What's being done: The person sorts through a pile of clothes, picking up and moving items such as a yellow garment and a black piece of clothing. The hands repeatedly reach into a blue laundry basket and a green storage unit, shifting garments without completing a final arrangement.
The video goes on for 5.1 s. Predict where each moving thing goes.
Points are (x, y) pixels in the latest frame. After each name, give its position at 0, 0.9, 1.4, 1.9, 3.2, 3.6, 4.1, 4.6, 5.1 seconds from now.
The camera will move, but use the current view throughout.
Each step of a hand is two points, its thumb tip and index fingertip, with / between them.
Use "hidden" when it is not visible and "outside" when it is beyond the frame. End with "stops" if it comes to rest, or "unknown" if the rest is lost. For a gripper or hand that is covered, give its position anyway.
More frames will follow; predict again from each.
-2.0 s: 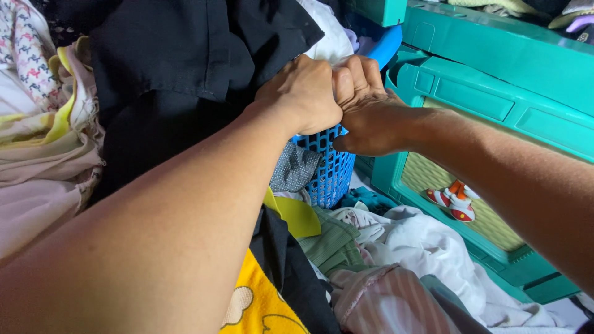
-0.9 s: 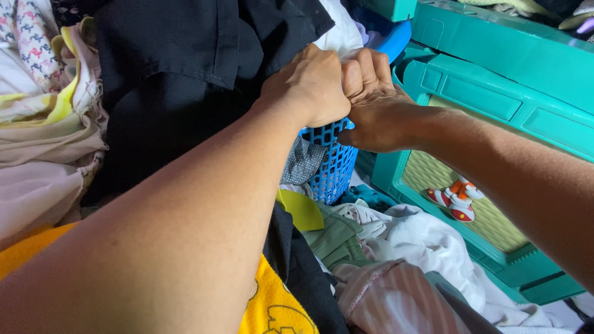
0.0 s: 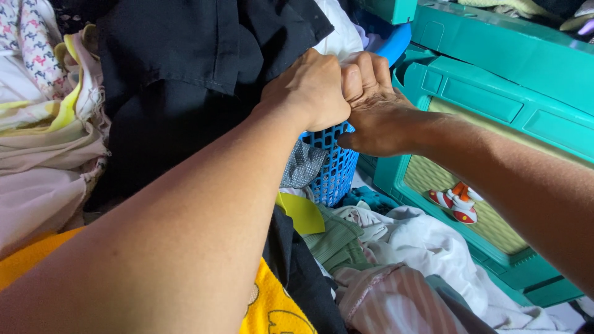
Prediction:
left hand: (335, 104)/(333, 91) (335, 105)/(334, 92) (332, 104)/(332, 91) (331, 106)/(334, 90) (333, 131)/(337, 120) (349, 85)/(340, 80) (345, 100)/(349, 83) (326, 119)/(341, 57) (341, 101)/(347, 60)

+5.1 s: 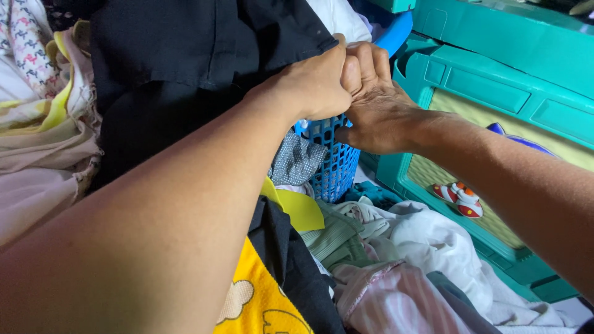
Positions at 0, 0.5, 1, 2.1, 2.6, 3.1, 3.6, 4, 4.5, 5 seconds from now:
blue plastic laundry basket: (336, 158) (336, 157) (334, 158) (336, 158) (338, 157) (336, 159) (337, 159) (339, 158) (339, 153) (349, 155)
black shirt: (181, 70) (181, 70) (181, 70) (181, 70) (181, 70) (181, 70) (181, 70) (197, 73) (214, 106) (180, 83)
left hand: (339, 96)/(345, 54) (322, 116)/(331, 91) (325, 106)/(336, 86) (325, 114)/(330, 89) (332, 125)/(340, 97) (321, 120)/(332, 93) (343, 85)/(339, 67) (340, 103)/(341, 82) (254, 58)/(225, 58) (355, 78)/(308, 75)
right hand: (338, 133)/(332, 66) (336, 132)/(326, 66) (335, 134)/(328, 65) (337, 135)/(330, 68) (334, 134)/(333, 62) (334, 134)/(324, 76) (339, 139)/(328, 73) (343, 134)/(330, 70) (345, 133)/(338, 78) (351, 139)/(346, 71)

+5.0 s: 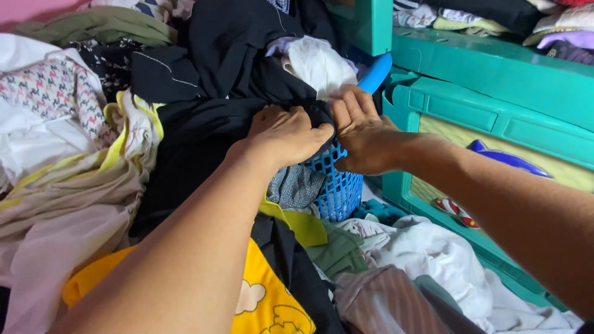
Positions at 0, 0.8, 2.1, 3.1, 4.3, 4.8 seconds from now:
left hand: (329, 121)/(296, 118) (315, 105)/(294, 110) (316, 105)/(293, 108) (315, 105)/(292, 106) stops

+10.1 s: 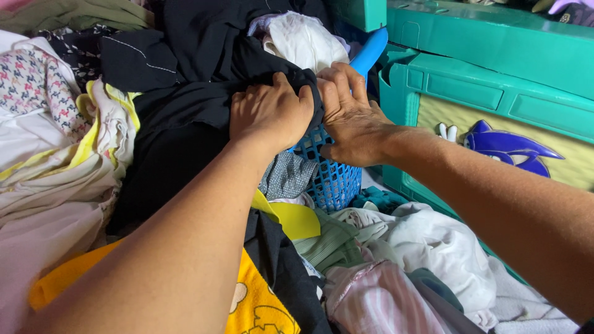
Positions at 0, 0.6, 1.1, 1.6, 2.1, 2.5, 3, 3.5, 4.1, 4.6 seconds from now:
black shirt: (186, 125) (186, 125) (185, 125) (182, 119) (183, 108) (179, 109) (179, 104) (181, 101) (177, 107) (191, 122)
left hand: (303, 87)/(284, 93) (302, 88)/(284, 92) (301, 86)/(284, 91) (302, 80)/(281, 89) (292, 85)/(278, 90) (289, 82)/(280, 94) (300, 87)/(281, 90) (296, 99)/(264, 79) (290, 94)/(281, 79) (311, 136)/(310, 113)

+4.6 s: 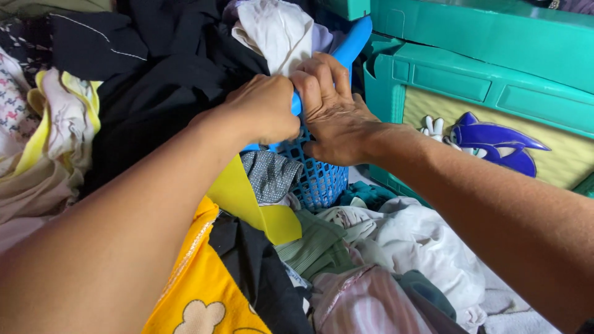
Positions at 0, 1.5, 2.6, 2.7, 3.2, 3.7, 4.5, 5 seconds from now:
blue plastic laundry basket: (316, 167) (307, 146) (302, 145) (302, 142) (306, 142) (320, 142) (326, 138) (326, 138)
black shirt: (162, 102) (162, 102) (144, 105) (146, 94) (149, 105) (150, 121) (156, 124) (156, 124)
white garment: (277, 32) (277, 32) (277, 32) (277, 32) (238, 32) (271, 20) stops
left hand: (293, 130)/(292, 106) (291, 105)/(289, 94) (282, 71)/(285, 49) (274, 77)/(276, 35) (214, 51)/(216, 34) (316, 114)/(277, 61) (297, 150)/(294, 93) (290, 126)/(292, 94)
right hand: (309, 148)/(290, 78) (329, 93)/(293, 59) (317, 108)/(278, 42) (323, 103)/(281, 39) (327, 104)/(287, 40) (337, 132)/(318, 64) (529, 62)/(544, 6) (501, 90)/(518, 2)

